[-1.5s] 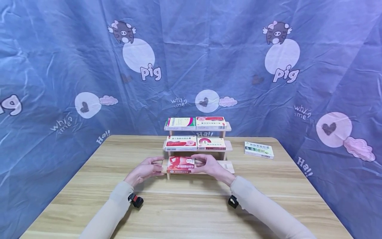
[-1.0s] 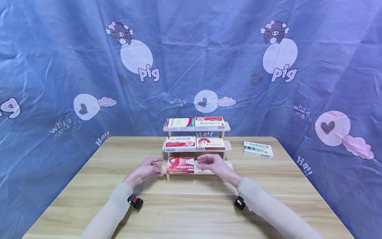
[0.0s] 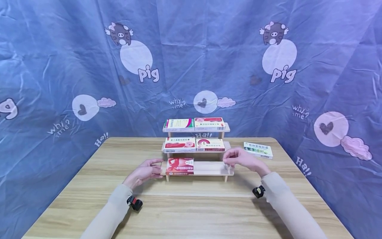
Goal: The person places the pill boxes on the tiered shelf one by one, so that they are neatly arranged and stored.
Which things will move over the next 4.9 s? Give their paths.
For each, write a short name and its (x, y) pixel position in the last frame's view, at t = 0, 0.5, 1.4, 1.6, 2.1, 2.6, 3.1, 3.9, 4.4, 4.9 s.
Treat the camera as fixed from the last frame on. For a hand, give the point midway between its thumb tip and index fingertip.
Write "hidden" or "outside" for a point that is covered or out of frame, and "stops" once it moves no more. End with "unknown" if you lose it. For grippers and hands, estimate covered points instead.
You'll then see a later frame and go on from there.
right hand: (229, 163) (241, 160) (250, 151) (255, 147) (262, 145) (268, 146) (269, 151) (267, 158) stops

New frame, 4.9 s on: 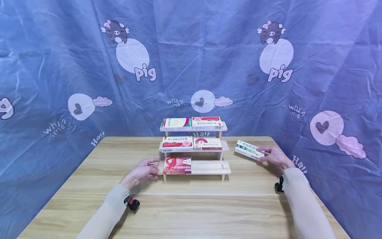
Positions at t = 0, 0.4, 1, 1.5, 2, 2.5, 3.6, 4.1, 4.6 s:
white and green pill box: (250, 150) (248, 147) (247, 150) (246, 154) (248, 158) (244, 164) (228, 166) (222, 166) (219, 165)
right hand: (262, 156) (263, 153) (263, 155) (263, 157) (265, 163) (262, 167) (245, 169) (239, 169) (236, 169)

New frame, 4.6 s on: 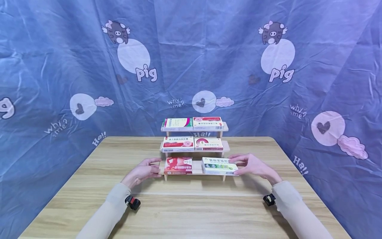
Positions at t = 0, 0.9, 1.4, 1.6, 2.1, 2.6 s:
white and green pill box: (220, 166) (212, 167) stops
right hand: (237, 169) (228, 170) stops

